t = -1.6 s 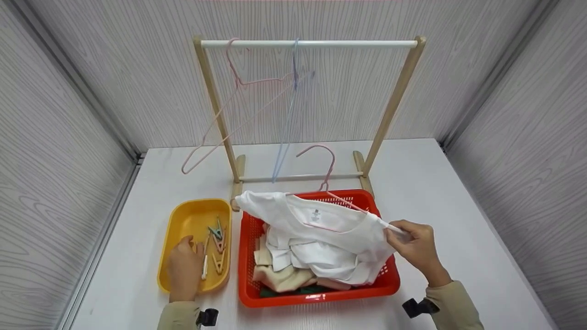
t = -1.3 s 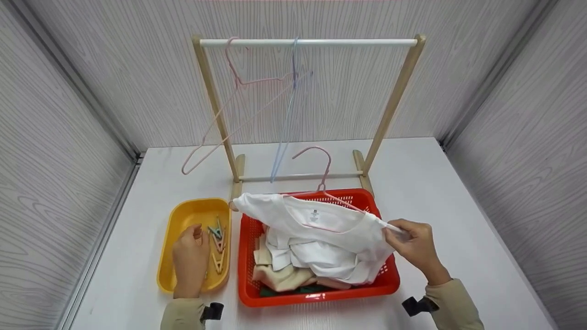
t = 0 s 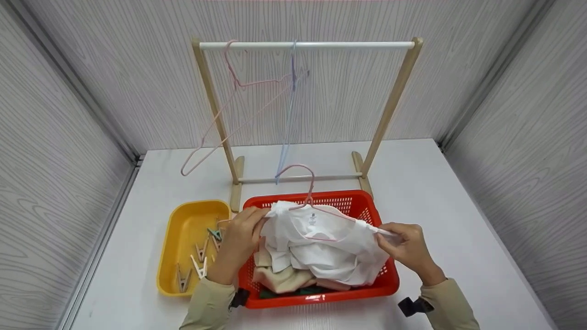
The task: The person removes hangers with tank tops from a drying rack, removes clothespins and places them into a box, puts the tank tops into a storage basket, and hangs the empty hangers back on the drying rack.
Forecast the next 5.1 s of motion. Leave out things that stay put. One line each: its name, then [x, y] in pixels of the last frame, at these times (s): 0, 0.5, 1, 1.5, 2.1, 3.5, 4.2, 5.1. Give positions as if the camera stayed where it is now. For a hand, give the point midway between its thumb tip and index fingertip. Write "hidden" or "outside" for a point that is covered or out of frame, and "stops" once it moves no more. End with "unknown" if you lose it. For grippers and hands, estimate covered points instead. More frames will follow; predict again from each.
pink wire hanger: [308, 216] [309, 215] [303, 214] [299, 206] [293, 204] [302, 202] [309, 209] [318, 209]
left hand: [265, 210] [267, 208] [262, 207] [257, 209] [254, 208] [266, 207] [272, 209] [279, 204]
right hand: [373, 230] [367, 223] [378, 220] [403, 214] [405, 213] [332, 256] [348, 245] [380, 211]

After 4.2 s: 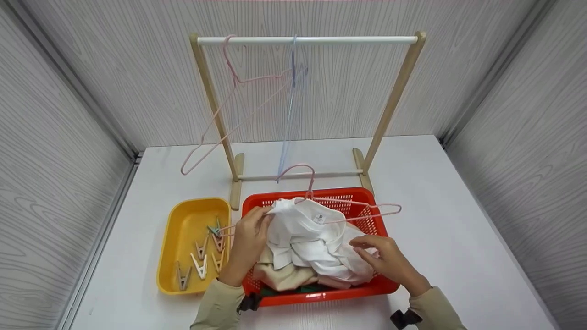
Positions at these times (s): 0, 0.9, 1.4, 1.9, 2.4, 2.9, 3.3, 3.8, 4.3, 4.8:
pink wire hanger: [309, 207] [319, 207] [318, 207] [329, 203] [362, 201] [389, 190] [395, 180] [384, 157] [382, 121] [385, 100]
left hand: [272, 207] [279, 203] [279, 202] [270, 199] [262, 198] [255, 199] [260, 202] [279, 233] [277, 240] [273, 229]
right hand: [348, 243] [381, 209] [379, 217] [395, 216] [432, 216] [458, 213] [461, 208] [447, 194] [437, 163] [436, 144]

